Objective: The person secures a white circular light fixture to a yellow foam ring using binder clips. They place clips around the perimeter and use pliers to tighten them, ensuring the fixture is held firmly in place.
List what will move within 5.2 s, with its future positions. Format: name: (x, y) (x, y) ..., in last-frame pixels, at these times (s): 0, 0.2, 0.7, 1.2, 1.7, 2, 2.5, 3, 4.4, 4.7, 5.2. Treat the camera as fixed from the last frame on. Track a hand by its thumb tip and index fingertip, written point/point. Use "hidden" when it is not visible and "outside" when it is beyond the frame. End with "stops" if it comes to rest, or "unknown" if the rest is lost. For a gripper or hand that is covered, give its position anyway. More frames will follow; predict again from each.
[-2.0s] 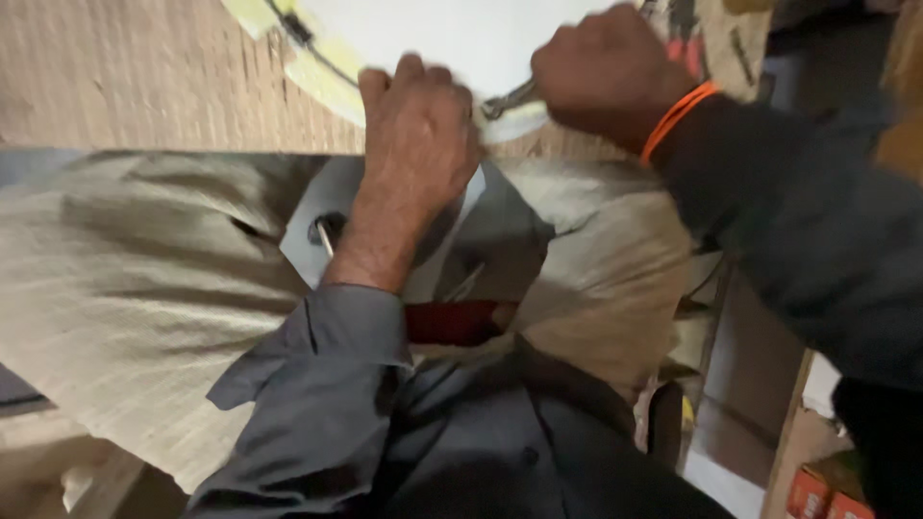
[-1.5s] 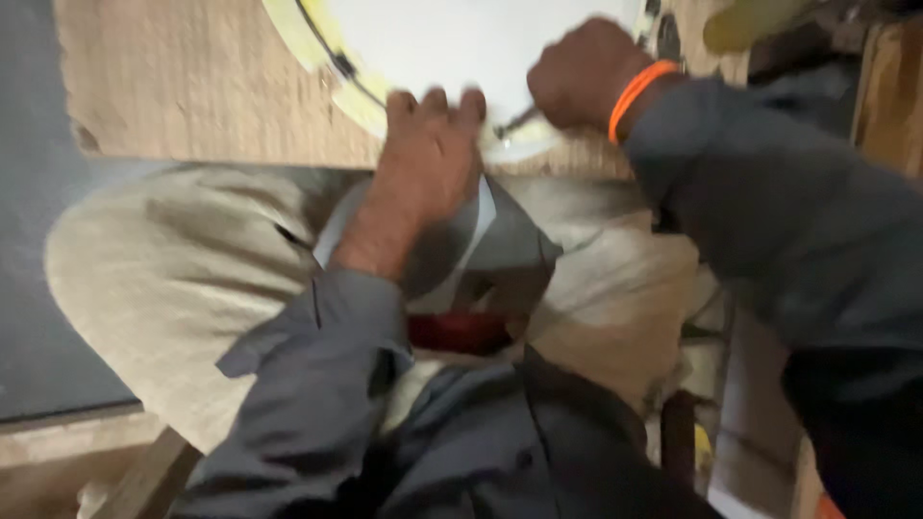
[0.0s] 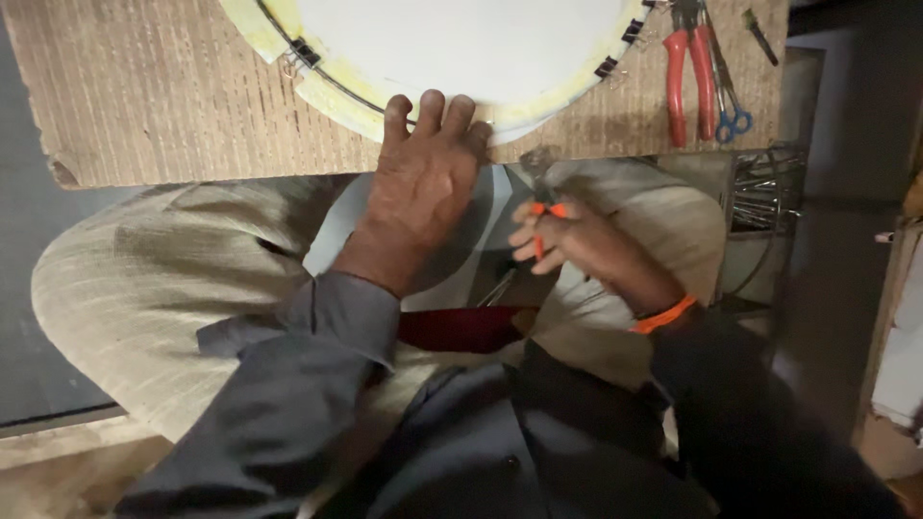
white round panel with yellow rim and binder clips: (440, 43) (448, 45) (444, 54) (432, 52) (444, 50) (471, 44) (449, 45) outside (471, 23) (470, 28) (469, 37)
orange-handled end nippers: (542, 199) (529, 208) (536, 225) (495, 144) (502, 119) (509, 110) (521, 132) (546, 107) (556, 124) (532, 108) (511, 85)
left hand: (470, 159)/(477, 132) (469, 152)/(481, 139) (450, 185)/(461, 116) (408, 184)/(399, 119) (413, 194)/(420, 169) (467, 183)/(466, 157) (419, 142)/(425, 129) (449, 132)/(452, 113) (430, 118)/(440, 127) (440, 119)/(455, 120) (445, 124)/(459, 122)
right hand: (535, 220)/(521, 220) (517, 226)/(502, 232) (515, 238)/(498, 254) (482, 160)/(487, 128) (484, 136)/(493, 114) (482, 124)/(504, 111) (485, 138)/(508, 129) (495, 115)/(509, 107) (517, 144)/(522, 129) (512, 125)/(514, 117) (490, 136)/(511, 127)

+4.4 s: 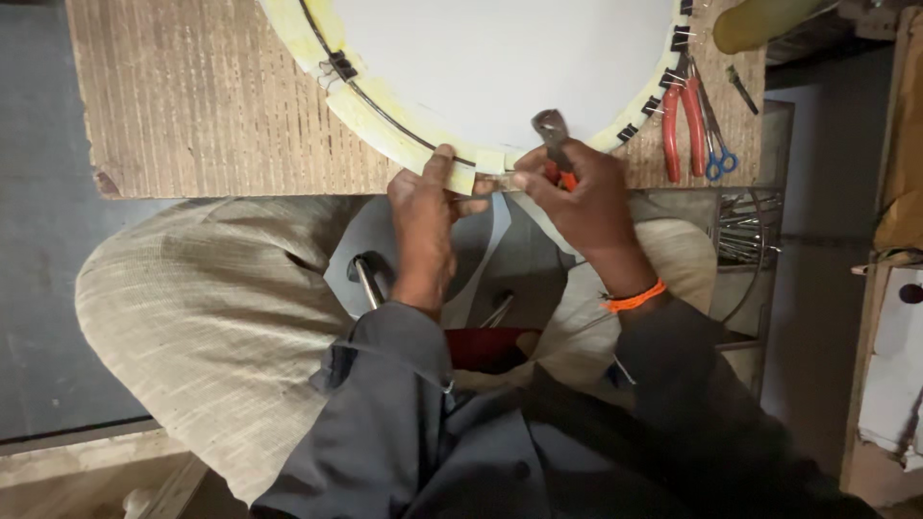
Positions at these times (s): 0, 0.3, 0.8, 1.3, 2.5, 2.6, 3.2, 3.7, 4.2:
white round panel with yellow rim and binder clips: (483, 65) (483, 70) (481, 78) (491, 82) (474, 85) (455, 86) (436, 11) (418, 13) (400, 32)
orange-handled end nippers: (560, 156) (537, 141) (518, 120) (519, 150) (505, 138) (502, 130) (452, 30) (433, 64) (419, 59)
left hand: (443, 148)/(452, 156) (452, 149)/(466, 150) (456, 154)/(469, 152) (456, 154)/(471, 158) (458, 157)/(460, 145) (456, 158)/(458, 145) (449, 116)/(426, 80) (421, 98)/(421, 86) (416, 122)/(412, 110)
right hand: (523, 173)/(528, 160) (520, 156)/(521, 149) (499, 165)/(517, 157) (500, 177)/(515, 161) (491, 157)/(507, 155) (490, 154)/(506, 151) (445, 90)/(460, 77) (430, 100)/(451, 85) (423, 116)/(443, 81)

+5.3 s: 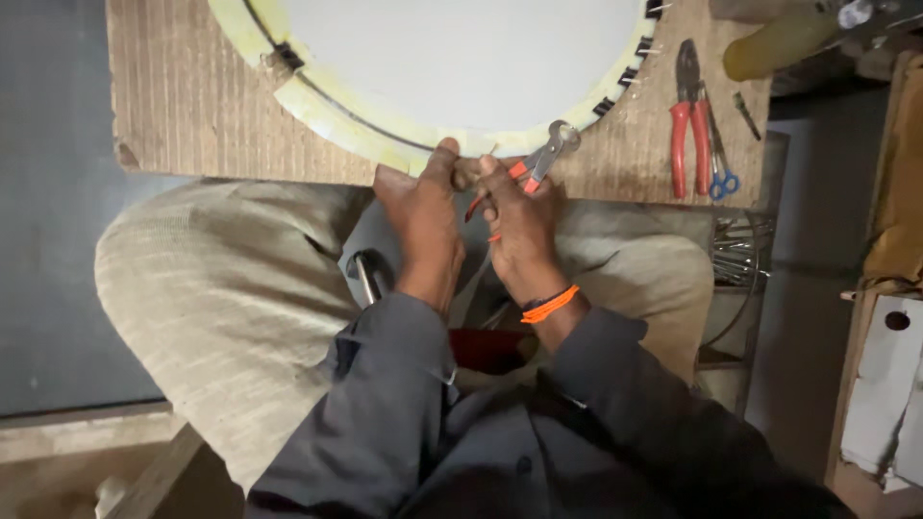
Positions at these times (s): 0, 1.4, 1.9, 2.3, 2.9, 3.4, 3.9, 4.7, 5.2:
white round panel with yellow rim and binder clips: (440, 61) (390, 38) (389, 52) (389, 57) (382, 60) (386, 44) (383, 45) (382, 39) (397, 32)
orange-handled end nippers: (534, 164) (533, 225) (507, 204) (502, 186) (502, 179) (493, 178) (513, 184) (519, 171) (530, 185)
left hand: (453, 142)/(435, 134) (438, 127)/(434, 149) (458, 133)/(433, 132) (459, 136)/(416, 134) (460, 139)/(410, 128) (467, 130)/(450, 123) (466, 129)/(456, 126) (472, 130)/(462, 136) (454, 137)/(457, 155)
right hand: (487, 159)/(490, 165) (508, 225)/(488, 213) (495, 215)/(486, 217) (490, 198)/(483, 205) (491, 189)/(503, 215) (478, 187)/(484, 207) (504, 190)/(493, 199) (499, 178)/(508, 205) (512, 204)/(494, 188)

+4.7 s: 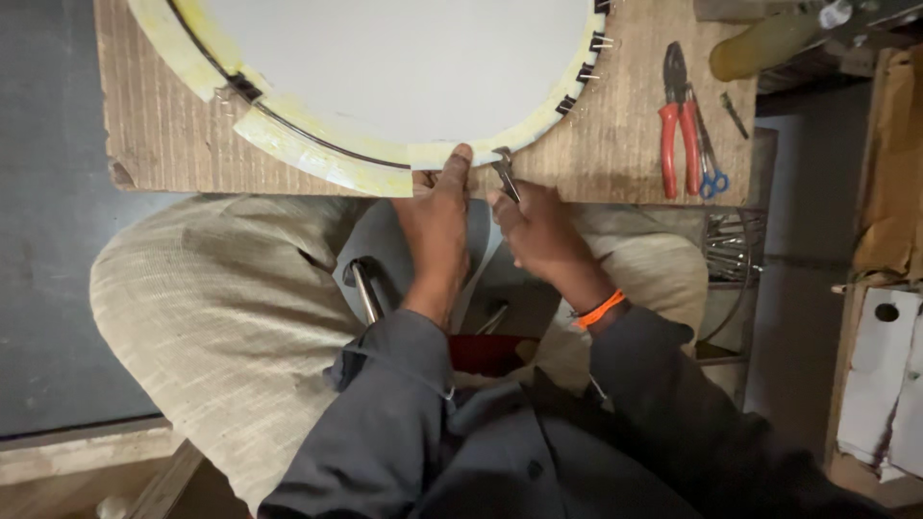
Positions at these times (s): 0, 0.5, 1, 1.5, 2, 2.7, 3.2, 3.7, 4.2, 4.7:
white round panel with yellow rim and binder clips: (375, 69) (389, 63) (396, 80) (396, 79) (390, 80) (388, 54) (404, 63) (394, 73) (425, 46) (401, 45)
orange-handled end nippers: (511, 187) (522, 200) (520, 208) (511, 207) (501, 206) (506, 198) (502, 202) (494, 201) (532, 176) (530, 177)
left hand: (463, 151)/(454, 156) (447, 158)/(450, 175) (458, 154)/(446, 158) (455, 155)/(429, 146) (449, 158)/(425, 154) (459, 153)/(439, 148) (469, 153)/(455, 155) (464, 157)/(437, 151) (475, 181)/(480, 157) (456, 151)/(460, 157)
right hand: (491, 195)/(501, 220) (505, 220)/(487, 204) (515, 231)/(507, 184) (507, 231)/(496, 190) (503, 229)/(486, 200) (485, 210)/(488, 222) (483, 218)/(478, 196) (480, 216)/(472, 230) (510, 187)/(523, 216) (508, 190)/(530, 219)

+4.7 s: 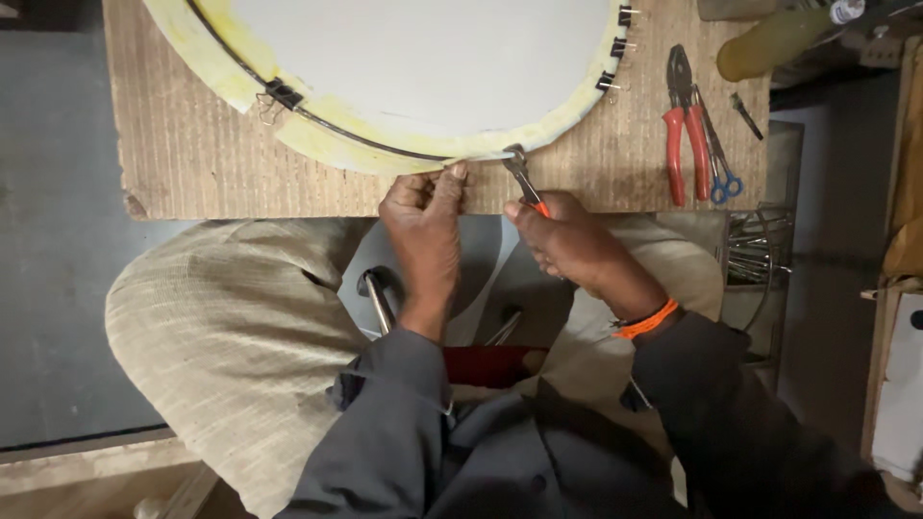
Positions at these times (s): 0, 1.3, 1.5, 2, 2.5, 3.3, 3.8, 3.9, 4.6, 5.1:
white round panel with yellow rim and binder clips: (397, 69) (413, 84) (409, 84) (412, 76) (423, 69) (424, 80) (423, 89) (421, 89) (429, 98) (441, 80)
orange-handled end nippers: (531, 192) (502, 212) (499, 209) (510, 210) (544, 208) (513, 223) (506, 230) (506, 229) (512, 230) (531, 212)
left hand: (455, 169)/(460, 175) (470, 161)/(471, 197) (470, 162)/(473, 193) (486, 170)/(486, 195) (476, 180)/(483, 184) (469, 163)/(453, 192) (478, 166)/(477, 205) (476, 169)/(478, 207) (486, 177)/(489, 215) (490, 193)/(498, 201)
right hand: (509, 206)/(533, 233) (487, 228)/(486, 243) (487, 221)/(493, 241) (494, 220)/(498, 241) (523, 221)/(536, 243) (497, 234)/(488, 214) (489, 236)/(483, 249) (490, 235)/(484, 255) (501, 241)/(497, 254) (512, 221)/(515, 244)

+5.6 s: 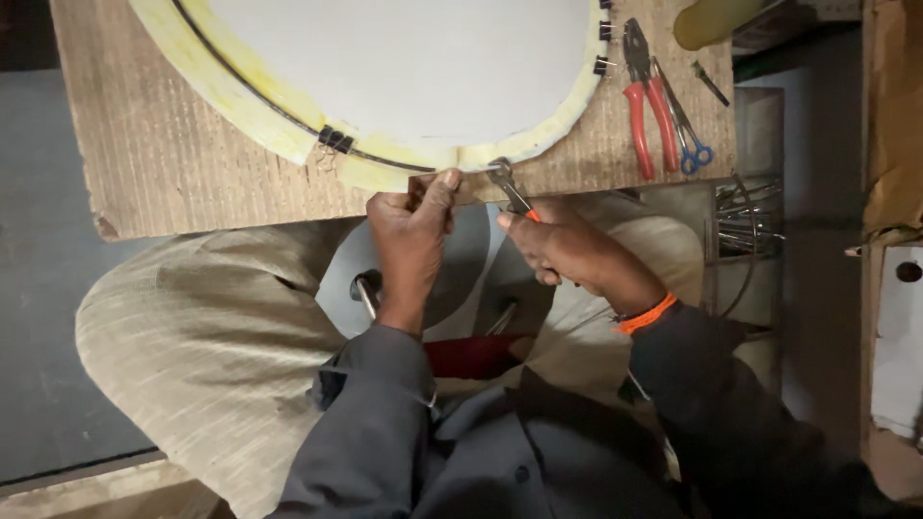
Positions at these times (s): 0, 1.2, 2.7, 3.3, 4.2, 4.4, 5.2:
white round panel with yellow rim and binder clips: (382, 75) (393, 84) (411, 73) (397, 74) (409, 81) (414, 87) (417, 89)
orange-handled end nippers: (521, 203) (485, 221) (507, 200) (516, 204) (480, 222) stops
left hand: (451, 173)/(459, 189) (443, 159)/(448, 184) (464, 182)/(474, 185) (452, 163)/(456, 175) (445, 171)/(437, 165) (452, 169)/(447, 169) (461, 178)/(459, 183)
right hand: (501, 220)/(520, 235) (467, 228)/(469, 251) (485, 209)/(491, 232) (493, 216)/(500, 226) (464, 229)/(451, 214) (472, 229)/(462, 233) (472, 225)/(470, 233)

